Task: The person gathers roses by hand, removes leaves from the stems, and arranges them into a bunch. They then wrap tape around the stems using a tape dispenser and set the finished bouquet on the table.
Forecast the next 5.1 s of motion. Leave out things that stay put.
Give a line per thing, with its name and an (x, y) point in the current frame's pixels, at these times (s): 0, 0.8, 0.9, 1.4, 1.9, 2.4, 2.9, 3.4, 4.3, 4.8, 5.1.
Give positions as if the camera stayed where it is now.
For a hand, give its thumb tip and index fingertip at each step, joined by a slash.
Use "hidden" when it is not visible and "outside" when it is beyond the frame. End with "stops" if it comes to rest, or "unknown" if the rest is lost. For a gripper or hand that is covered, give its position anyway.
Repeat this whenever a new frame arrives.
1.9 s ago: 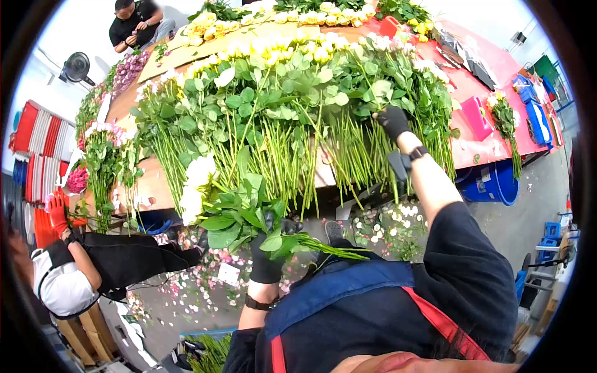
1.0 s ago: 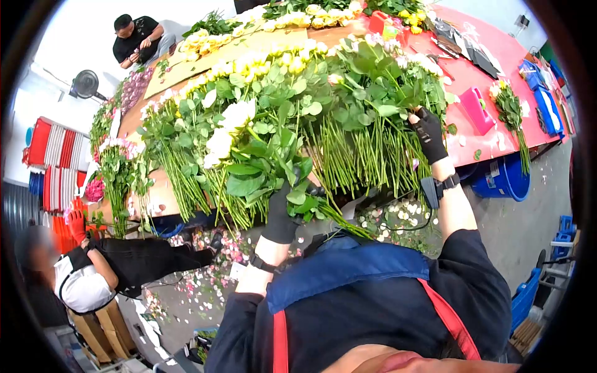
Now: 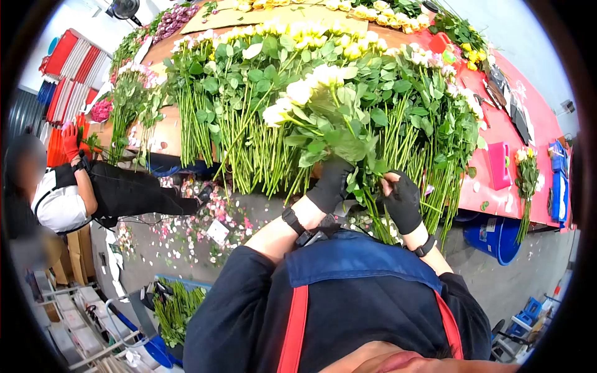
bunch of mixed roses: (336, 140) (332, 152) (324, 155) (220, 174) (159, 165) (158, 149) (171, 131) (153, 138) (142, 157) (129, 156) (129, 163)
left hand: (354, 163)/(362, 160) (344, 165)/(358, 162) (333, 164)/(347, 160) (220, 174)/(240, 164) (154, 165)/(165, 159) (154, 154)/(163, 149) (175, 147)/(179, 144) (159, 145)/(167, 141) (140, 159)/(148, 152) (125, 160)/(130, 153) (130, 165)/(139, 159)
right hand: (384, 184)/(386, 178) (372, 185)/(371, 185) (381, 184)/(376, 184) (393, 156)/(390, 156) (277, 115)/(288, 119) (246, 127)/(257, 131) (199, 142)/(205, 137) (163, 171)/(163, 162) (145, 170)/(148, 169) (147, 175)/(146, 172) (138, 168)/(145, 165)

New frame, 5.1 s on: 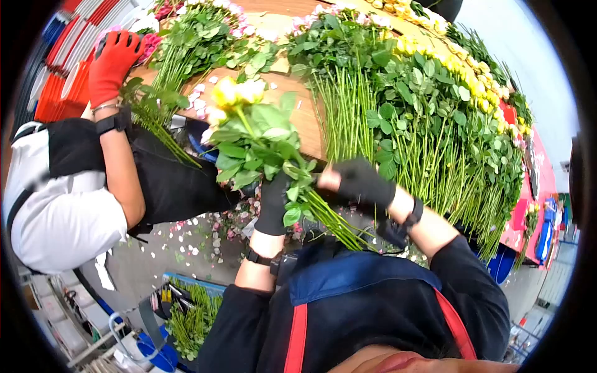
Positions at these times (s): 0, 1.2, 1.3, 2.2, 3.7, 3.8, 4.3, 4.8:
bunch of mixed roses: (271, 157) (343, 143) (361, 148) (499, 257) (516, 241) (518, 244) (511, 227) (516, 251)
left hand: (283, 165)/(297, 157) (364, 163)/(383, 162) (400, 177)/(403, 167) (504, 295)/(507, 293) (530, 252)/(527, 247) (532, 255)/(530, 249) (527, 238)/(528, 233) (531, 259)/(525, 257)
right hand: (325, 181)/(330, 175) (394, 219)/(394, 210) (410, 230)/(412, 221) (495, 307)/(497, 300) (527, 245)/(529, 240) (531, 242)/(535, 236) (531, 245)/(528, 246) (532, 254)/(532, 249)

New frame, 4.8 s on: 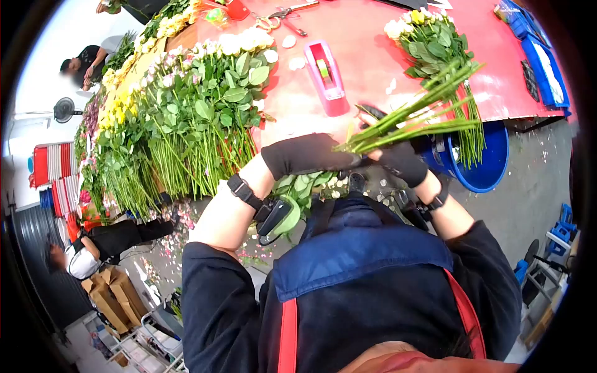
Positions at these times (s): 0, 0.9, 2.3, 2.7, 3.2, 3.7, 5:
bunch of mixed roses: (340, 154) (352, 137) (422, 66) stops
bunch of mixed roses: hidden hidden hidden hidden hidden (192, 143) (178, 167)
left hand: (353, 166)/(339, 166) (401, 159)/(396, 149) (227, 171)/(218, 166) (209, 170)/(207, 173) (207, 170)/(212, 170) (204, 159)/(199, 148) (179, 169)/(180, 158)
right hand: (365, 143)/(360, 127) (442, 159)/(445, 164) (346, 136)/(346, 129) (222, 150)/(230, 145) (197, 149)/(206, 146) (219, 133)/(224, 128) (218, 138)/(226, 136)

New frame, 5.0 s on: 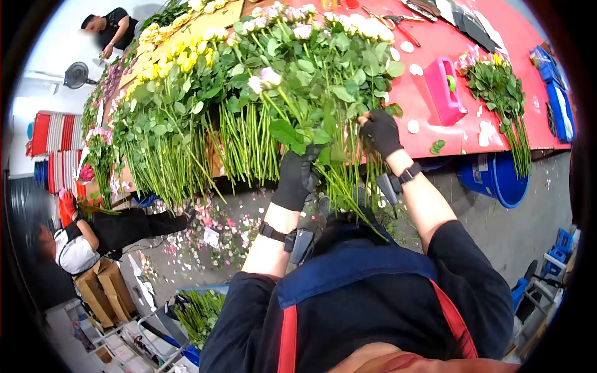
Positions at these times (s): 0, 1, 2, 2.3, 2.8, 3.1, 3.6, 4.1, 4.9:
bunch of mixed roses: (308, 140) (301, 154) (310, 160) (318, 153) (372, 132) (374, 111) (283, 115) (298, 96) (311, 126)
left hand: (311, 142)/(311, 129) (295, 171)/(306, 160) (308, 156)/(325, 154) (320, 152)/(332, 153) (393, 142)/(391, 139) (398, 127)/(395, 126) (297, 116)/(300, 116) (309, 93)/(318, 91) (333, 142)/(336, 129)
right hand: (361, 118)/(367, 118) (346, 196)/(347, 196) (378, 115)/(385, 113) (418, 121)/(418, 126) (424, 137)/(425, 146) (425, 134)/(426, 131) (470, 162)/(465, 161) (473, 169)/(465, 168) (390, 168)/(387, 162)

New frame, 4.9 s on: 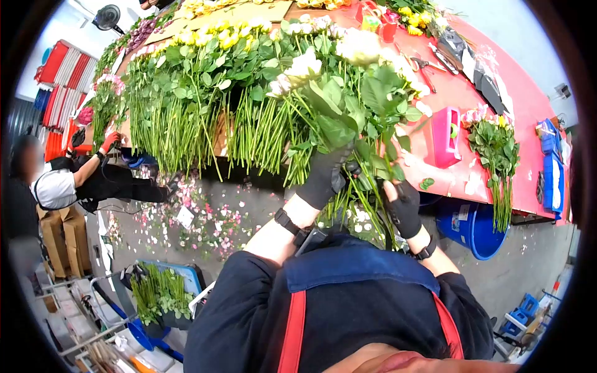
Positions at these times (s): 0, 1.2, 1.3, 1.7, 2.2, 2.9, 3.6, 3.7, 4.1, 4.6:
bunch of mixed roses: (328, 131) (297, 145) (298, 139) (274, 141) (156, 175) (137, 167) (143, 123) (145, 122) (140, 120) (133, 130)
left hand: (343, 150)/(349, 139) (310, 152)/(319, 147) (307, 148)/(317, 145) (289, 157)/(292, 145) (168, 183)/(173, 179) (142, 171)/(146, 176) (146, 129)/(153, 124) (146, 134)/(150, 127) (143, 129)/(152, 123) (138, 136)/(143, 132)
right hand: (387, 183)/(385, 178) (419, 115)/(419, 114) (432, 112)/(431, 108) (324, 189)/(320, 182) (247, 128)/(256, 126) (271, 89)/(284, 90) (173, 157)/(177, 154) (170, 160)/(175, 159) (157, 149)/(162, 148) (184, 112)/(195, 109)

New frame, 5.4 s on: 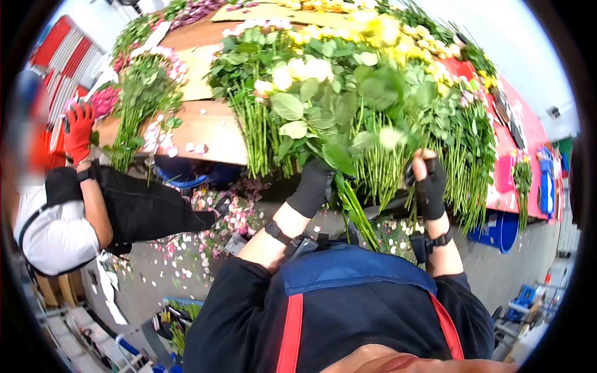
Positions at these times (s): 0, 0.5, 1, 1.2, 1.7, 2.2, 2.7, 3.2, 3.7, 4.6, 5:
bunch of mixed roses: (319, 135) (289, 151) (253, 167) (233, 190) (215, 191) (303, 162) (456, 211) (515, 223) (517, 186) (523, 196) (525, 204)
left hand: (335, 157)/(341, 152) (305, 169)/(314, 159) (263, 180)/(289, 178) (248, 184)/(261, 176) (228, 186)/(236, 189) (313, 175)/(326, 171) (463, 218)/(470, 230) (503, 250)/(507, 245) (517, 196)/(517, 194) (530, 202)/(525, 201) (529, 209)/(527, 204)
right hand: (416, 159)/(416, 154) (342, 183)/(339, 175) (286, 188)/(288, 185) (268, 159)/(282, 166) (280, 87)/(280, 91) (359, 218)/(358, 216) (452, 267)/(465, 247) (504, 260)/(508, 255) (521, 250)/(525, 236) (525, 202)/(522, 202) (525, 199)/(524, 195)

